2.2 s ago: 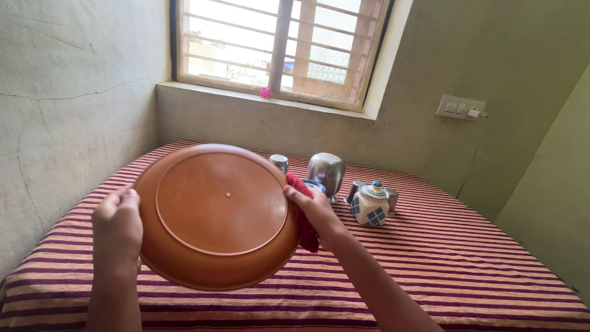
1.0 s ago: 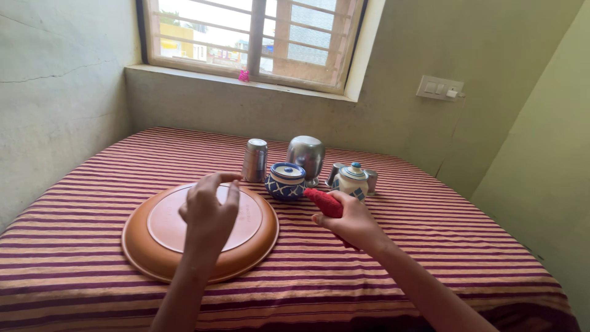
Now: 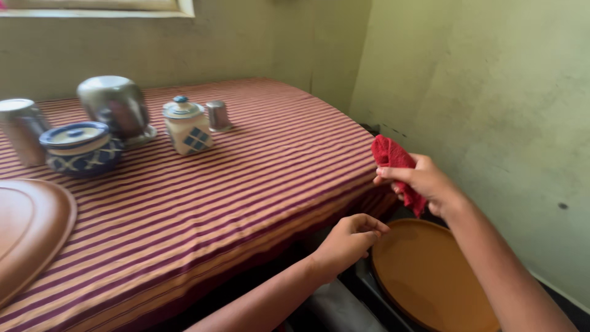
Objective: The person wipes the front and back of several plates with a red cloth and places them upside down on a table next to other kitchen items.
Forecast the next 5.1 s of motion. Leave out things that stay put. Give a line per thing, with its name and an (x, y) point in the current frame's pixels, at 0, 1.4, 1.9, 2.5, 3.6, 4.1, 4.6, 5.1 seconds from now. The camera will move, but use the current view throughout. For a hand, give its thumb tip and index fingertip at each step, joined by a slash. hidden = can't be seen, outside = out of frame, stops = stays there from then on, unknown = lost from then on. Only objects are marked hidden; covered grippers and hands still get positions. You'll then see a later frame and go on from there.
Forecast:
orange-brown plate: (436, 279) (429, 271) (437, 267) (460, 252) (313, 161) (163, 200) (120, 199) (111, 209)
red cloth: (396, 166) (498, 263) (503, 266) (531, 234) (409, 98) (378, 114) (196, 161) (154, 157)
left hand: (378, 234)/(386, 231) (376, 264)/(368, 259) (386, 244)/(377, 247) (396, 230)/(393, 236) (208, 141)/(251, 142) (112, 174)/(163, 173) (99, 176)/(153, 171) (51, 182)/(118, 161)
right hand: (382, 167)/(383, 166) (481, 264)/(490, 268) (485, 266)/(494, 270) (512, 239)/(514, 239) (402, 102)/(400, 119) (401, 90)/(380, 83) (167, 198)/(185, 142) (84, 192)/(79, 141)

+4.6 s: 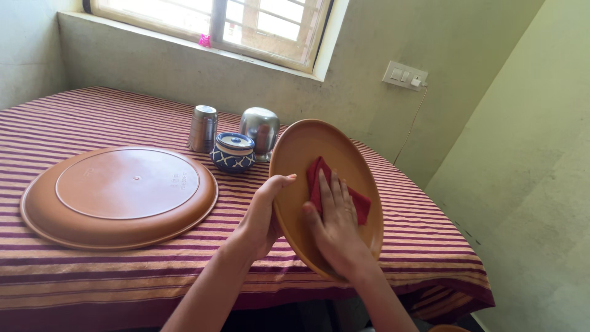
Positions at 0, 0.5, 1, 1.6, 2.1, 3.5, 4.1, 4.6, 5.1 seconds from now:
orange-brown plate: (326, 198) (318, 202) (278, 175) (265, 178) (263, 180) (299, 185) (281, 184) (284, 184) (295, 178)
red cloth: (332, 191) (318, 179) (289, 217) (310, 221) (281, 232) (291, 229) (285, 238) (277, 234) (285, 228)
left hand: (286, 178)/(307, 187) (263, 172)/(287, 172) (211, 154)/(238, 153) (205, 163)/(226, 157) (192, 154)/(220, 150) (242, 166)/(268, 168) (209, 161)/(233, 159) (218, 156)/(239, 158) (229, 162)/(252, 157)
right hand: (306, 208)/(327, 175) (274, 185)/(278, 153) (271, 257)/(260, 225) (279, 254)/(270, 226) (274, 274)/(274, 229) (269, 244)/(295, 241) (272, 259)/(290, 255) (264, 248)/(283, 243) (264, 248)/(285, 243)

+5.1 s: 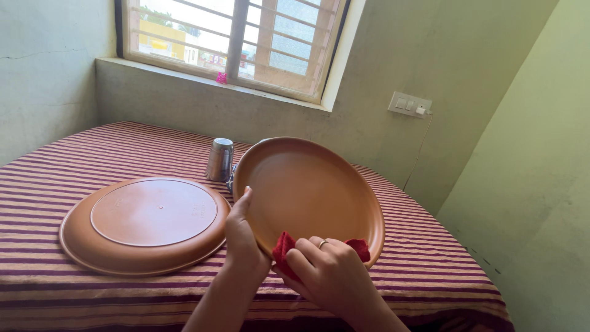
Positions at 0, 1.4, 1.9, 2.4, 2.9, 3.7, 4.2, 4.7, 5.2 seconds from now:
orange-brown plate: (308, 205) (308, 214) (294, 222) (301, 215) (301, 235) (327, 238) (309, 227) (303, 219) (308, 226)
red cloth: (300, 254) (308, 273) (300, 284) (287, 268) (300, 299) (309, 196) (348, 169) (282, 201) (302, 170)
left hand: (246, 191)/(267, 186) (242, 187)/(266, 187) (227, 186)/(252, 187) (245, 192)/(263, 191) (242, 193)/(265, 194) (263, 197)/(292, 195) (249, 191)/(276, 185) (237, 189)/(263, 185) (252, 193)/(277, 189)
right hand: (280, 274)/(300, 268) (296, 301)/(312, 290) (299, 299)/(309, 294) (275, 291)/(290, 279) (279, 325)/(307, 314) (310, 171)/(317, 180) (386, 159)/(366, 173) (251, 240)/(244, 202) (287, 182)/(294, 155)

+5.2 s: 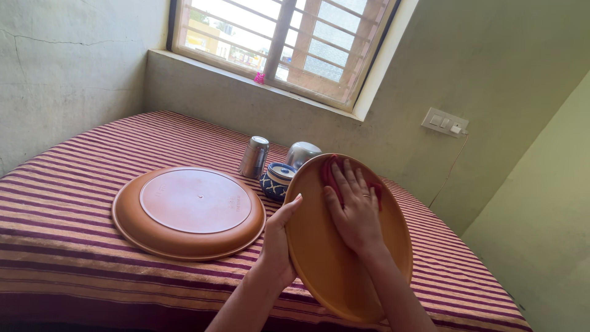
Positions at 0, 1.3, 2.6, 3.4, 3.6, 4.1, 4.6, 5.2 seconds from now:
orange-brown plate: (348, 238) (320, 207) (352, 222) (340, 214) (331, 206) (332, 214) (316, 200) (343, 225)
red cloth: (343, 181) (363, 234) (339, 168) (319, 198) (310, 209) (358, 175) (331, 211) (329, 178)
left hand: (296, 198)/(319, 197) (273, 182)/(291, 177) (297, 191)/(313, 185) (282, 185)/(308, 183) (270, 183)/(302, 182) (276, 185)/(299, 181) (261, 180)/(282, 173) (287, 193)/(303, 176)
right hand: (328, 191)/(336, 165) (364, 258)/(357, 230) (323, 189)/(314, 158) (306, 235)/(285, 208) (300, 249)/(278, 225) (350, 187)/(347, 161) (320, 231)/(314, 202) (310, 198)/(302, 168)

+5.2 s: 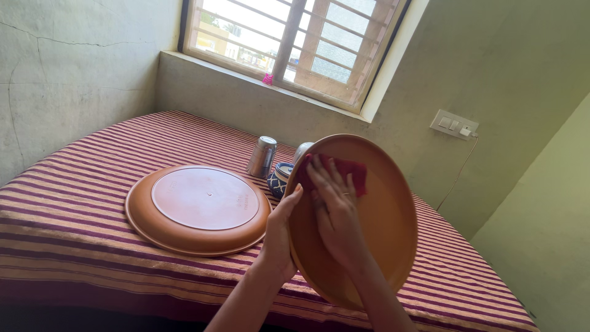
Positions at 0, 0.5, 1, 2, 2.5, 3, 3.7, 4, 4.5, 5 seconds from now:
orange-brown plate: (350, 221) (323, 208) (312, 198) (367, 239) (360, 234) (343, 223) (327, 208) (349, 223) (352, 230) (322, 210)
red cloth: (337, 175) (298, 214) (327, 246) (383, 179) (328, 188) (380, 178) (322, 241) (323, 208) (341, 184) (344, 221)
left hand: (296, 189)/(312, 173) (267, 184)/(293, 179) (255, 179)/(278, 171) (305, 201)/(329, 203) (300, 194)/(322, 188) (290, 187)/(313, 188) (272, 180)/(295, 178) (290, 186)/(317, 186) (299, 191)/(318, 187) (279, 182)/(298, 179)
right hand: (318, 194)/(310, 164) (287, 248)/(276, 217) (326, 284)/(312, 257) (363, 190)/(362, 167) (307, 227)/(301, 194) (359, 191)/(363, 165) (315, 280)/(301, 251) (306, 241)/(295, 204) (322, 207)/(319, 172) (333, 234)/(336, 205)

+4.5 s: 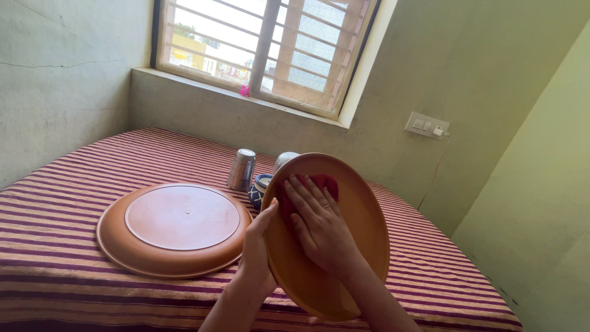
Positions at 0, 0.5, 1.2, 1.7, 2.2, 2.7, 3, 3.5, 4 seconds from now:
orange-brown plate: (325, 236) (295, 219) (283, 207) (284, 204) (303, 222) (316, 239) (322, 229) (316, 228) (315, 243)
red cloth: (312, 192) (319, 228) (323, 235) (293, 266) (305, 282) (314, 291) (304, 272) (323, 284) (315, 283)
left hand: (270, 202)/(290, 196) (249, 194)/(270, 190) (232, 185)/(254, 179) (229, 192)/(246, 187) (252, 196)/(270, 194) (242, 188)/(269, 188) (272, 203)/(290, 199) (274, 207)/(276, 189) (248, 203)/(268, 203)
right hand: (294, 216)/(289, 181) (308, 241)/(310, 212) (312, 246)/(318, 216) (300, 283)/(278, 254) (297, 305)/(295, 271) (310, 324)/(298, 309) (300, 288)/(297, 257) (319, 308)/(312, 274) (314, 319)/(294, 300)

